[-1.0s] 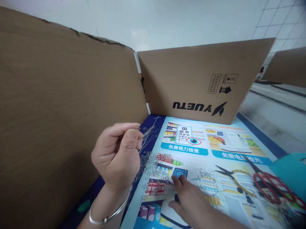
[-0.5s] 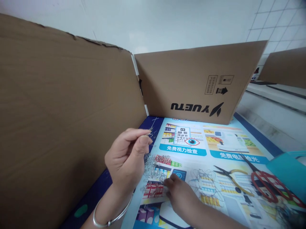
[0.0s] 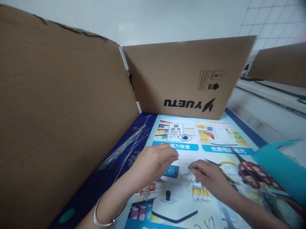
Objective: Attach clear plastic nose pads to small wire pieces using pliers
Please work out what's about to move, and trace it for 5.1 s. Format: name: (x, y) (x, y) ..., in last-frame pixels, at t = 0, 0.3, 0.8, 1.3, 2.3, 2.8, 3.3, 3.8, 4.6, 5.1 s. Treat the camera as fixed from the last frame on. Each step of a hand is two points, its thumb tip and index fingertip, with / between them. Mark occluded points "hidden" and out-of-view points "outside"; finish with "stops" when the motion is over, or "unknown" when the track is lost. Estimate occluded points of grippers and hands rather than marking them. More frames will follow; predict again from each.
thin silver wire: (180, 157) (202, 167) (216, 170) (213, 167) (210, 167) (203, 163) (195, 160) (199, 165) (196, 167) (197, 168)
clear plastic nose pad: (189, 169) (204, 170) hidden hidden hidden hidden hidden hidden hidden hidden
left hand: (174, 158)/(178, 161) (201, 167)/(200, 169) (213, 169)/(215, 173) (210, 170)/(210, 172) (208, 167)/(210, 171) (195, 158)/(196, 162) (182, 154)/(180, 159) (191, 163)/(187, 170) (190, 167)/(184, 172) (192, 166)/(188, 171)
right hand: (193, 169)/(189, 171) (208, 172)/(204, 172) (214, 174)/(213, 178) (214, 175)/(214, 177) (213, 171)/(213, 173) (216, 169)/(215, 173) (213, 168)/(209, 170) (213, 167)/(211, 169) (206, 167)/(203, 169) (204, 169)/(201, 171)

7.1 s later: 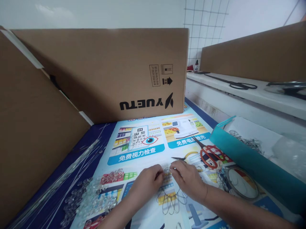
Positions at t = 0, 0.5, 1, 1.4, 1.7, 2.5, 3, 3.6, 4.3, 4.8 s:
yellow-handled pliers: (189, 158) (189, 158) (189, 158) (189, 158) (189, 158) (189, 158) (189, 158) (187, 161) (186, 169) (182, 171)
left hand: (160, 174)/(161, 179) (160, 172)/(160, 178) (161, 172)/(159, 178) (161, 172)/(160, 179) (160, 172)/(159, 178) (164, 173)/(170, 176) (162, 174)/(168, 178) (164, 173)/(168, 176) stops
right hand: (173, 170)/(171, 170) (172, 173)/(169, 176) (174, 173)/(170, 177) (175, 174)/(170, 178) (174, 174)/(169, 178) (172, 172)/(168, 176) (175, 167)/(171, 164) (190, 164)/(188, 159) (186, 171)/(190, 169) (181, 174)/(185, 171)

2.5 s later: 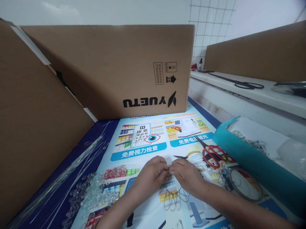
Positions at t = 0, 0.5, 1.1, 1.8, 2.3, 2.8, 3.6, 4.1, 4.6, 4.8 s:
yellow-handled pliers: (190, 157) (190, 157) (189, 160) (188, 168) (184, 170) (183, 171) stops
right hand: (174, 170)/(170, 174) (177, 165)/(173, 162) (192, 163)/(190, 158) (188, 170)/(192, 169) (183, 172)/(187, 170) (182, 174)/(185, 171) stops

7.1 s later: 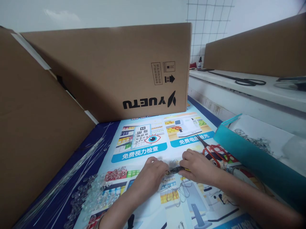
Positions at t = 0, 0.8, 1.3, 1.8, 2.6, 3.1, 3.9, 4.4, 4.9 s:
yellow-handled pliers: (182, 169) (179, 170) (178, 171) (177, 173) (181, 170) (180, 171) (178, 172) stops
right hand: (180, 172)/(184, 168) (180, 175)/(184, 169) (180, 175)/(184, 170) (180, 176)/(184, 172) (182, 174)/(187, 170) (181, 174)/(185, 170) (180, 175)/(184, 171) (180, 176)/(184, 174) (179, 177)/(184, 174)

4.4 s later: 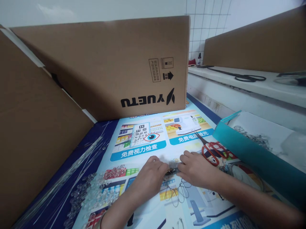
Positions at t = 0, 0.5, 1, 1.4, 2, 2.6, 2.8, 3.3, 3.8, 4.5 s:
yellow-handled pliers: (176, 170) (176, 171) (189, 154) (189, 156) (193, 154) stops
left hand: (161, 172)/(167, 176) (163, 172)/(166, 177) (164, 171)/(166, 174) (164, 171)/(166, 174) (164, 172)/(167, 175) (169, 173)/(167, 178) (168, 174)/(169, 178) (169, 174)/(171, 177) (164, 171)/(165, 175) (164, 170)/(166, 175)
right hand: (179, 173)/(183, 171) (178, 174)/(183, 172) (188, 157)/(192, 156) (187, 159)/(187, 154) (181, 176)/(180, 171) (179, 176)/(176, 171) (179, 176)/(177, 172) (180, 176)/(176, 171) (180, 176)/(179, 172) (180, 175)/(175, 168)

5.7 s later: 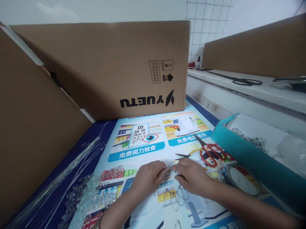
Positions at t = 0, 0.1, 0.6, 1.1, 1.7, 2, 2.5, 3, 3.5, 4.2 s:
right hand: (178, 176)/(171, 169) (179, 175)/(173, 166) (178, 173)/(177, 173) (179, 173)/(177, 174) (178, 172)/(179, 173) (184, 170)/(183, 172) (186, 179)/(185, 175) (188, 177)/(185, 181) (189, 179)/(187, 177) (188, 179)/(187, 179)

